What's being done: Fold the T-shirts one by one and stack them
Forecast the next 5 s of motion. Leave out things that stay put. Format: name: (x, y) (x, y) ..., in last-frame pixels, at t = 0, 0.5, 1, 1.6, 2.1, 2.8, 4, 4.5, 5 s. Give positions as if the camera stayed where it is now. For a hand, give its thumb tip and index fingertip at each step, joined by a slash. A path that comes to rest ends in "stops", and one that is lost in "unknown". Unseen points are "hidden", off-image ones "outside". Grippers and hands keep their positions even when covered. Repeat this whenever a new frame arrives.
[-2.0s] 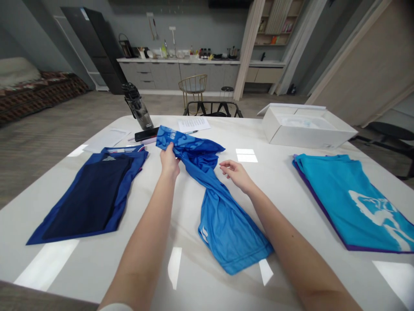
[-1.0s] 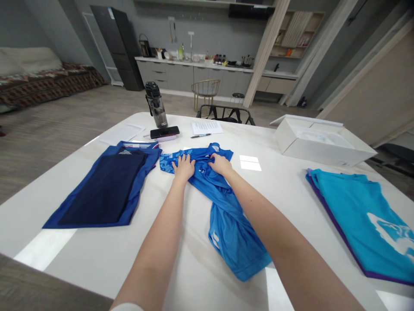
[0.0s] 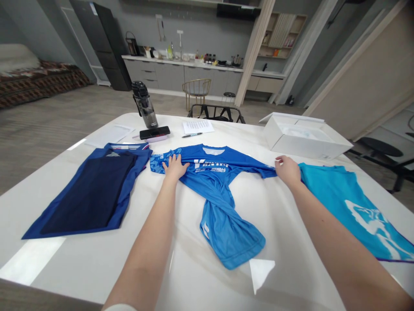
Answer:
blue marathon T-shirt: (217, 192) (217, 192) (220, 185) (221, 180) (224, 178) (229, 187) (230, 221) (226, 212) (223, 210)
left hand: (188, 162)/(180, 155) (196, 157)/(192, 156) (205, 149)/(199, 144) (221, 170)/(220, 163) (216, 186)/(223, 179) (205, 217)/(210, 216) (202, 289)/(197, 276) (197, 266)/(186, 256) (212, 200)/(210, 188)
right hand: (275, 163)/(274, 161) (235, 152)/(238, 156) (235, 149)/(241, 145) (228, 170)/(227, 163) (244, 181)/(242, 175) (259, 203)/(254, 202) (277, 288)/(273, 279) (273, 276)/(275, 269) (242, 203)/(241, 194)

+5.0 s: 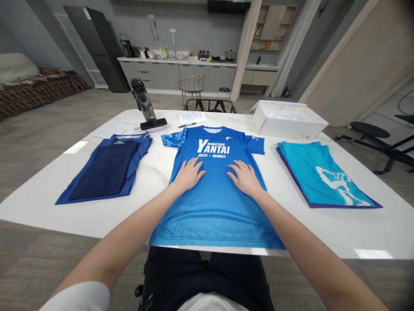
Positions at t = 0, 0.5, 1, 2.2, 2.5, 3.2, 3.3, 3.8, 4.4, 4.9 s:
blue marathon T-shirt: (213, 180) (213, 183) (214, 183) (221, 172) (220, 171) (213, 170) (208, 173) (204, 176) stops
left hand: (204, 171)/(202, 164) (194, 139)/(189, 134) (189, 134)/(183, 130) (227, 126)/(229, 124) (226, 127)/(227, 125) (217, 117)/(218, 123) (211, 119)/(213, 127) (207, 136)/(207, 136) (197, 128)/(196, 128) (192, 131)/(193, 130)
right hand: (229, 173)/(229, 167) (230, 141)/(233, 138) (234, 134)/(240, 133) (263, 137)/(261, 139) (264, 136)/(262, 138) (211, 115)/(211, 119) (214, 120)/(211, 122) (225, 130)/(219, 127) (223, 121)/(224, 124) (223, 125)/(222, 125)

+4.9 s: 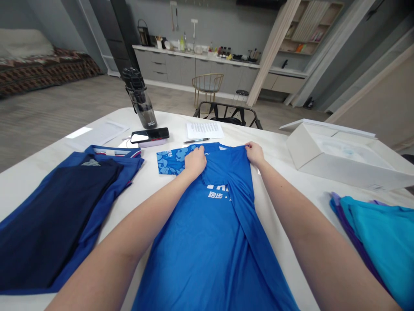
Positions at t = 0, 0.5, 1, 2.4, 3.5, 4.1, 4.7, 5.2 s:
blue marathon T-shirt: (210, 220) (213, 235) (211, 253) outside outside (216, 292) (215, 258) (210, 248)
left hand: (202, 154)/(203, 151) (223, 172)/(222, 162) (235, 204)/(239, 190) outside outside outside (237, 256)/(236, 243) (220, 182)/(217, 169)
right hand: (246, 147)/(244, 147) (235, 163)/(235, 156) (243, 200)/(240, 186) outside outside outside (259, 227)/(255, 223) (241, 183)/(241, 173)

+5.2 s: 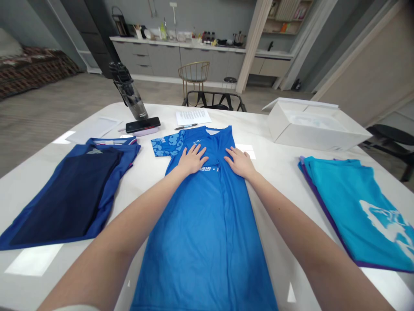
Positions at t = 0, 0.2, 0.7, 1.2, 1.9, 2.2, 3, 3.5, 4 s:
blue marathon T-shirt: (204, 207) (204, 205) (201, 198) (198, 193) (214, 199) (215, 204) (217, 217) stops
left hand: (207, 156)/(205, 147) (199, 153)/(197, 145) (156, 139)/(157, 139) (161, 132)/(161, 136) (226, 143)/(228, 138) (221, 158)/(221, 152) (207, 179)/(210, 168) (192, 203)/(191, 194) (183, 242)/(183, 233)
right hand: (225, 155)/(226, 148) (226, 155)/(227, 149) (192, 135)/(191, 135) (184, 130)/(183, 131) (224, 126)/(224, 130) (227, 143)/(230, 141) (216, 166)/(215, 164) (203, 193)/(196, 185) (208, 208)/(204, 203)

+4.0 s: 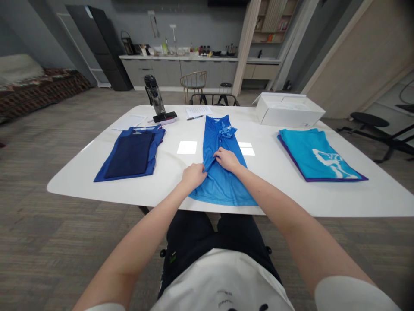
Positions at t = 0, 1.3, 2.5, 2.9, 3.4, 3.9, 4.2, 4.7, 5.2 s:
blue marathon T-shirt: (221, 162) (228, 164) (229, 167) (229, 168) (230, 165) (226, 143) (225, 144) (225, 138) (223, 135)
left hand: (204, 173)/(202, 172) (234, 200)/(234, 196) (207, 198)/(216, 202) (207, 201)/(215, 205) (217, 198)/(218, 197) (217, 139)/(215, 144) (217, 147)/(213, 149) (213, 131)/(212, 132) (212, 126)/(212, 127)
right hand: (216, 158)/(214, 158) (235, 186)/(229, 185) (229, 197)/(226, 183) (251, 189)/(244, 194) (254, 192)/(252, 191) (244, 145)/(247, 150) (236, 148)/(241, 151) (238, 130)/(240, 132) (233, 123)/(233, 122)

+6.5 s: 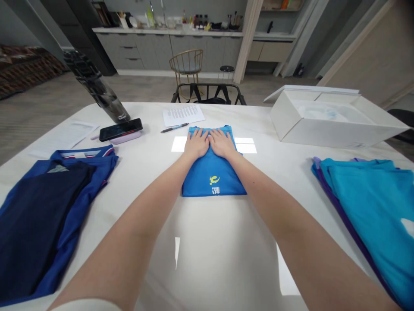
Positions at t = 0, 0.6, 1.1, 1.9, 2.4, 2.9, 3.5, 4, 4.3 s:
blue marathon T-shirt: (212, 162) (213, 163) (212, 164) (213, 175) (213, 180) (213, 188) (214, 279) (218, 304) (217, 259)
left hand: (210, 139)/(211, 133) (211, 154)/(214, 147) (213, 166)/(211, 156) (215, 201)/(210, 179) (195, 228)/(196, 205) (174, 220)/(184, 214) outside outside (177, 242)/(182, 225)
right hand: (209, 137)/(208, 132) (215, 151)/(214, 142) (216, 164)/(216, 153) (219, 195)/(220, 178) (231, 230)/(232, 204) (253, 225)/(243, 219) outside outside (256, 243)/(251, 227)

